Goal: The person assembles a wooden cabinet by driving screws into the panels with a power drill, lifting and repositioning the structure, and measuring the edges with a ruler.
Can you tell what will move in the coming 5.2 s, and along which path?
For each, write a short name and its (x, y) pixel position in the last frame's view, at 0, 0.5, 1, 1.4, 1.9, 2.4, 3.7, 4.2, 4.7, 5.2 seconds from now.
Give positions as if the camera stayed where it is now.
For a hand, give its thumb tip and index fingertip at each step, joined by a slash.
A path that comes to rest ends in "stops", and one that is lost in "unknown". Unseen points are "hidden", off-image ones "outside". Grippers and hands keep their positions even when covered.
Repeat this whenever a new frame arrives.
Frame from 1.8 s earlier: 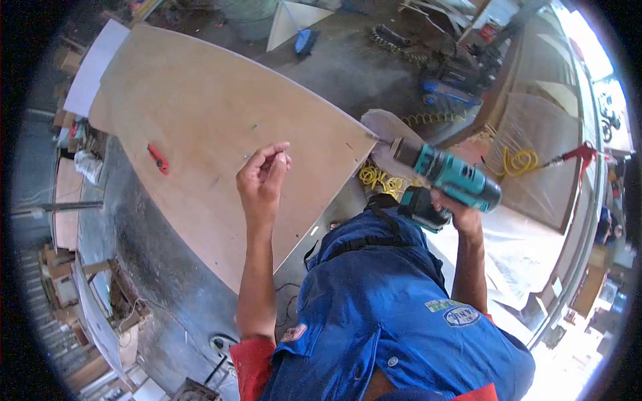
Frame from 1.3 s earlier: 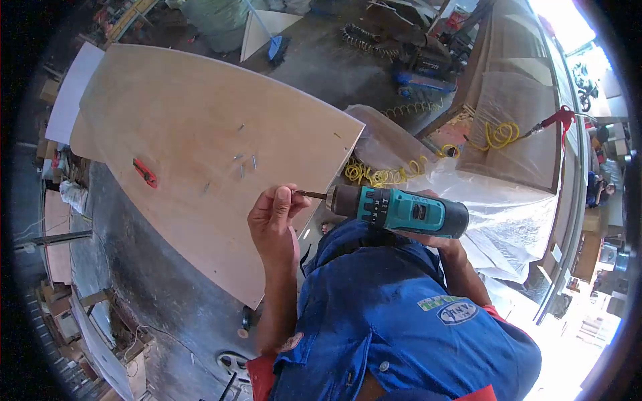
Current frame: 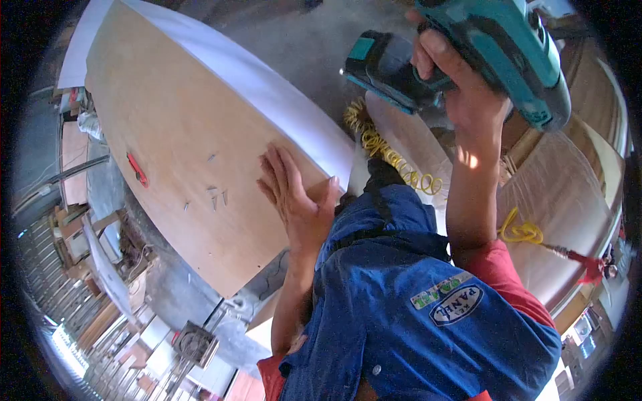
teal cordless drill: (481, 45) (414, 40) (398, 65) (393, 77) (397, 73) (409, 79) (441, 253) (406, 265) (404, 294) (448, 118)
small metal screw: (266, 53) (290, 11) (298, 70) (302, 98) (305, 90) (281, 92) (364, 192) (340, 217) (317, 241) (347, 87)
left hand: (337, 176)/(280, 145) (308, 159)/(268, 135) (252, 111)/(229, 96) (276, 128)/(251, 109) (336, 204)/(296, 172) (290, 240)/(270, 227) (237, 291)/(233, 285) (252, 276)/(241, 270) (287, 279)/(282, 264) (328, 258)/(327, 244)
right hand: (425, 38)/(425, 29) (402, 54)/(395, 49) (395, 80)/(393, 76) (394, 95)/(391, 87) (393, 90)/(390, 88) (401, 105)/(394, 98) (424, 259)/(423, 245) (393, 274)/(391, 255) (390, 303)/(390, 279) (442, 129)/(428, 123)

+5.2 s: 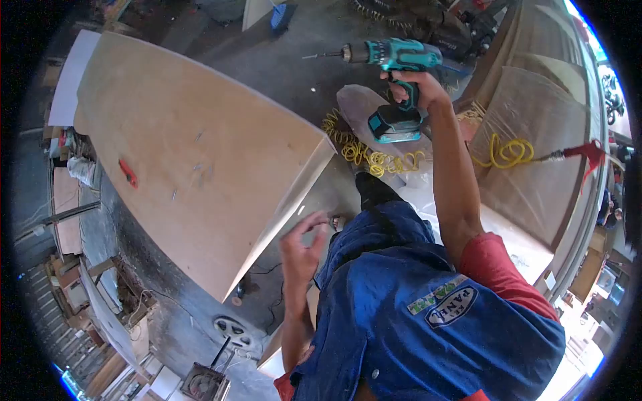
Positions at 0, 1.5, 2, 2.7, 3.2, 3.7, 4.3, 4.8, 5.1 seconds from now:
teal cordless drill: (398, 62) (205, 132) (241, 132) hidden hidden hidden hidden hidden hidden
large plywood cabinet: (201, 150) (201, 150) (201, 150) (264, 178) (266, 183) (271, 183) (259, 177) (268, 186) (268, 186)
left hand: (319, 223)/(316, 210) (337, 266)/(342, 261) (341, 290)/(342, 283) (256, 254)/(249, 245) (271, 225)/(266, 219) stops
right hand: (396, 71)/(384, 74) (209, 160)/(204, 147) (253, 135)/(249, 116) (338, 137)/(328, 133) (336, 140)/(328, 134) (337, 143)/(328, 136) (340, 147)/(339, 142) (334, 148)/(332, 139) (333, 142)/(326, 133)

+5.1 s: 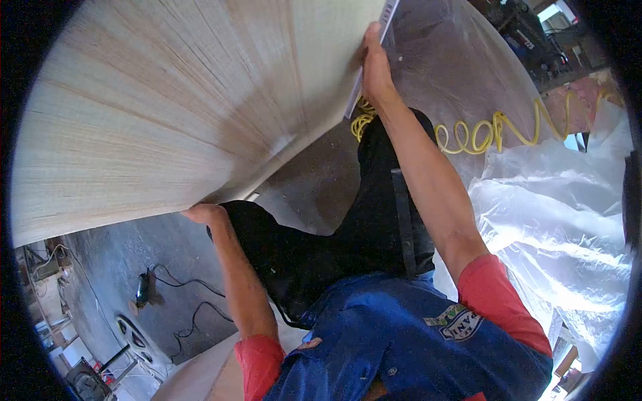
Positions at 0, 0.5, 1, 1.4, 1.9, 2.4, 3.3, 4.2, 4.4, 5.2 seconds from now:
large plywood cabinet: (191, 105) (195, 116) (213, 107) (212, 96) (150, 33) (145, 5) (136, 150) (148, 150) (161, 120) (130, 131)
left hand: (176, 196)/(174, 184) (177, 197)/(177, 186) (179, 200)/(176, 190) (177, 202)/(176, 191) (163, 215)/(162, 198) (112, 212)/(111, 200) (80, 249)/(89, 233) (82, 253)/(84, 236) stops

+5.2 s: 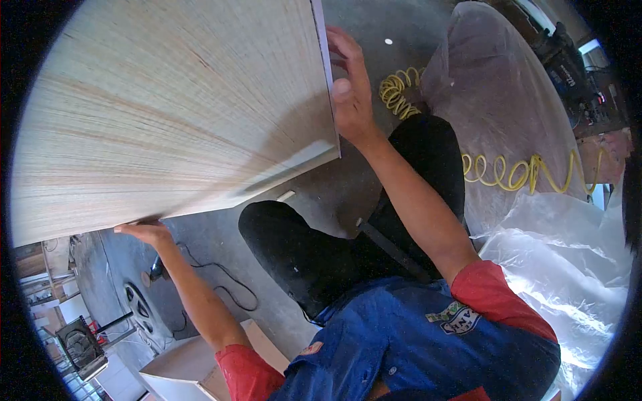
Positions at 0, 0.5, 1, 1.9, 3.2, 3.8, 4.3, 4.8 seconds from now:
large plywood cabinet: (181, 115) (145, 93) (113, 60) (106, 52) hidden hidden (204, 127) (197, 122)
right hand: (341, 76)/(331, 37) (313, 85)/(315, 41) (320, 79)/(315, 38) (315, 78)/(315, 38) unknown

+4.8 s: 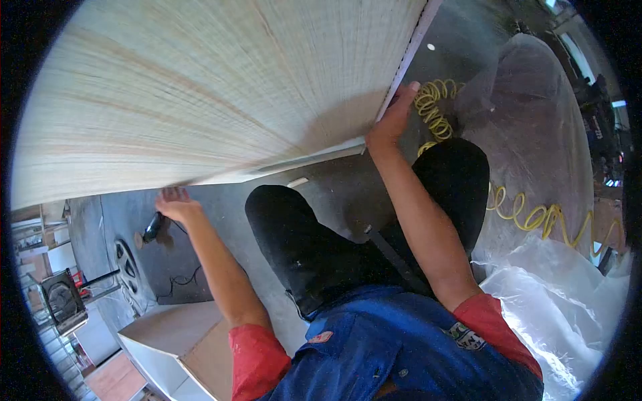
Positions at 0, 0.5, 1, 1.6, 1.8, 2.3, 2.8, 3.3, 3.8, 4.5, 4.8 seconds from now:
large plywood cabinet: (221, 90) (237, 90) (239, 70) outside outside outside hidden hidden hidden hidden hidden
left hand: (156, 197)/(161, 182) (324, 153)/(329, 153) (363, 162)/(364, 159) (333, 156)/(339, 136) unknown
right hand: (421, 83)/(379, 77) (425, 85)/(394, 74) (385, 110)/(384, 97) unknown

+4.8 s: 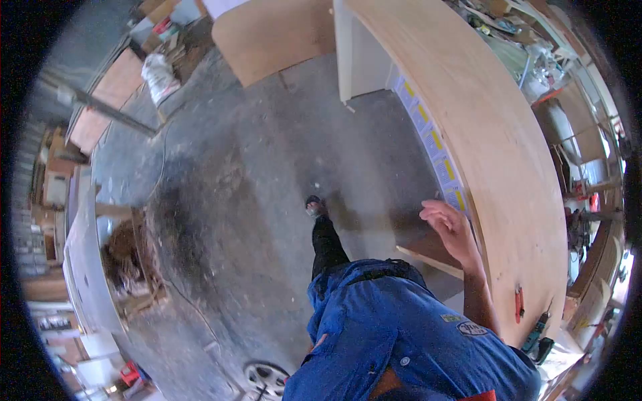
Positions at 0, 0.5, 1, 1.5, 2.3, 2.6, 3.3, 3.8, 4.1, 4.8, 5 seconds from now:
large plywood cabinet: (487, 155) (487, 155) (426, 70) (419, 49) (387, 56) (397, 92) (360, 33) (368, 28) (374, 19) stops
left hand: (308, 313)/(310, 312) (245, 100)/(249, 102) (320, 32)/(323, 41) (342, 17)/(342, 14) (297, 35)/(298, 34) (306, 1)/(312, 3) outside (309, 11)/(303, 5) outside outside outside
right hand: (428, 216)/(426, 203) (443, 146)/(433, 142) (441, 124)/(434, 112) (449, 144)/(452, 138) (417, 161)/(422, 163) (414, 149)/(425, 162) (425, 130)/(429, 139) (427, 113)/(428, 125) (428, 107)/(428, 119) (423, 105)/(421, 115) (420, 104)/(417, 114)

